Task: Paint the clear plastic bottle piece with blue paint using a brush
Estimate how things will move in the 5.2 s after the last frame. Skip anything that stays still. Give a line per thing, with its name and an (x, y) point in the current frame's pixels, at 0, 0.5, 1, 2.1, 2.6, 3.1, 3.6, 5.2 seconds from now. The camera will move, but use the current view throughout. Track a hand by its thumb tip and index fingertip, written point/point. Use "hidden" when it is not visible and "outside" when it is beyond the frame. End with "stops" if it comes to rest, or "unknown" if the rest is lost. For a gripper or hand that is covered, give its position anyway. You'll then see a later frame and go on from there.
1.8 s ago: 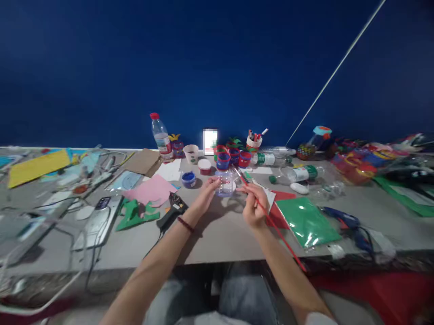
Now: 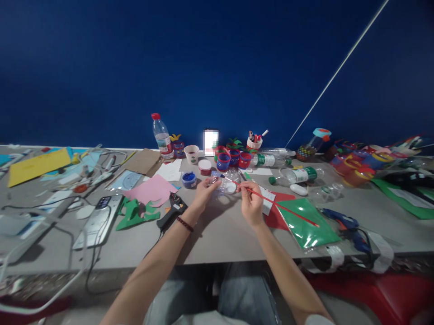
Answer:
red-handled paintbrush: (270, 201) (277, 204) (260, 220) (267, 217) (267, 216) (271, 214) (274, 215) (244, 173)
right hand: (244, 187)/(241, 188) (249, 188)/(246, 187) (237, 197)/(233, 195) (241, 195)/(236, 193) (241, 196)/(236, 194) (246, 193)/(241, 192) (248, 193)/(242, 192) (221, 172)/(217, 171)

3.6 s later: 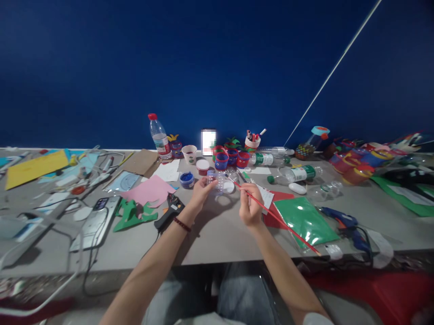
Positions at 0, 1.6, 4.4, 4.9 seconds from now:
red-handled paintbrush: (271, 214) (240, 172) (202, 158) (231, 148)
right hand: (245, 193)/(240, 192) (217, 171)/(214, 170) (194, 166)/(196, 169) (213, 146)/(219, 152)

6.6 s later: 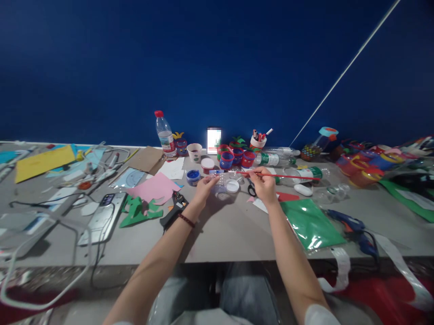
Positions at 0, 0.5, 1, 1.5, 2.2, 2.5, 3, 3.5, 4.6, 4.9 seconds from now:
red-handled paintbrush: (271, 175) (265, 179) (271, 178) (266, 189) (249, 202) (261, 196) (266, 191) (254, 206) (263, 203) (257, 206)
right hand: (250, 172)/(250, 175) (242, 175)/(240, 177) (247, 173)/(246, 176) (241, 180)/(238, 181) (228, 189)/(224, 190) (235, 184)/(231, 184) (243, 180)/(240, 181) (232, 189)/(228, 188) (240, 184)/(236, 184) (234, 190)/(230, 189)

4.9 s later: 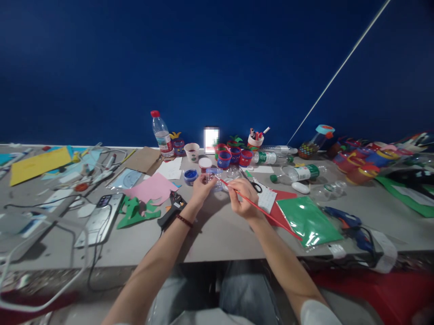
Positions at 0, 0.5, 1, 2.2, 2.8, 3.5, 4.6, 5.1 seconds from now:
red-handled paintbrush: (254, 205) (260, 199) (267, 194) (264, 186) (268, 187) (266, 189) (273, 186) (264, 201)
left hand: (218, 177)/(212, 178) (217, 176)/(212, 176) (212, 172)/(213, 172) (219, 179)/(221, 175) stops
right hand: (231, 189)/(227, 188) (237, 184)/(233, 183) (244, 179)/(241, 177) (247, 175)/(244, 173) (240, 178)/(237, 178) (239, 179)/(235, 179) (248, 175)/(243, 178) (238, 184)/(233, 185)

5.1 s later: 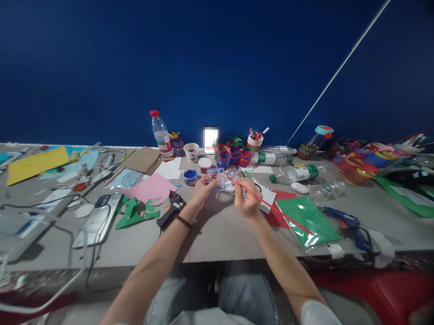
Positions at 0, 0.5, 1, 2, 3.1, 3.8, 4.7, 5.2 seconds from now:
red-handled paintbrush: (263, 201) (269, 197) (273, 193) (269, 197) (258, 208) (268, 201) (255, 208) (265, 203)
right hand: (237, 184)/(233, 185) (240, 182)/(234, 182) (247, 179)/(241, 180) (242, 183)/(235, 184) (233, 189)/(228, 188) (242, 182)/(238, 182) (230, 190)/(225, 187) (239, 183)/(235, 183)

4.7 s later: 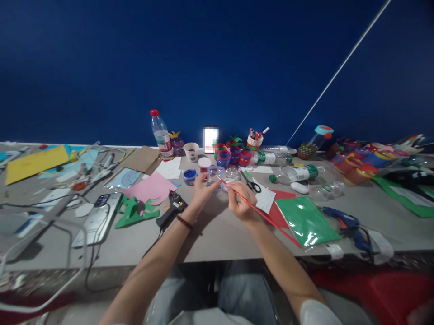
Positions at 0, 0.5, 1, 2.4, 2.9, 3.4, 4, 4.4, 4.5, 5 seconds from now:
red-handled paintbrush: (255, 208) (265, 203) (250, 215) (247, 215) (247, 212) (251, 212) (250, 221) (245, 217) (246, 218) (249, 220)
right hand: (230, 189)/(225, 187) (239, 183)/(235, 182) (224, 192)/(220, 190) (221, 193)/(217, 191) (223, 191)/(219, 188) (227, 190)/(222, 189) (225, 193)/(221, 192) (222, 192)/(219, 190) (223, 192)/(219, 190) (224, 192)/(222, 192)

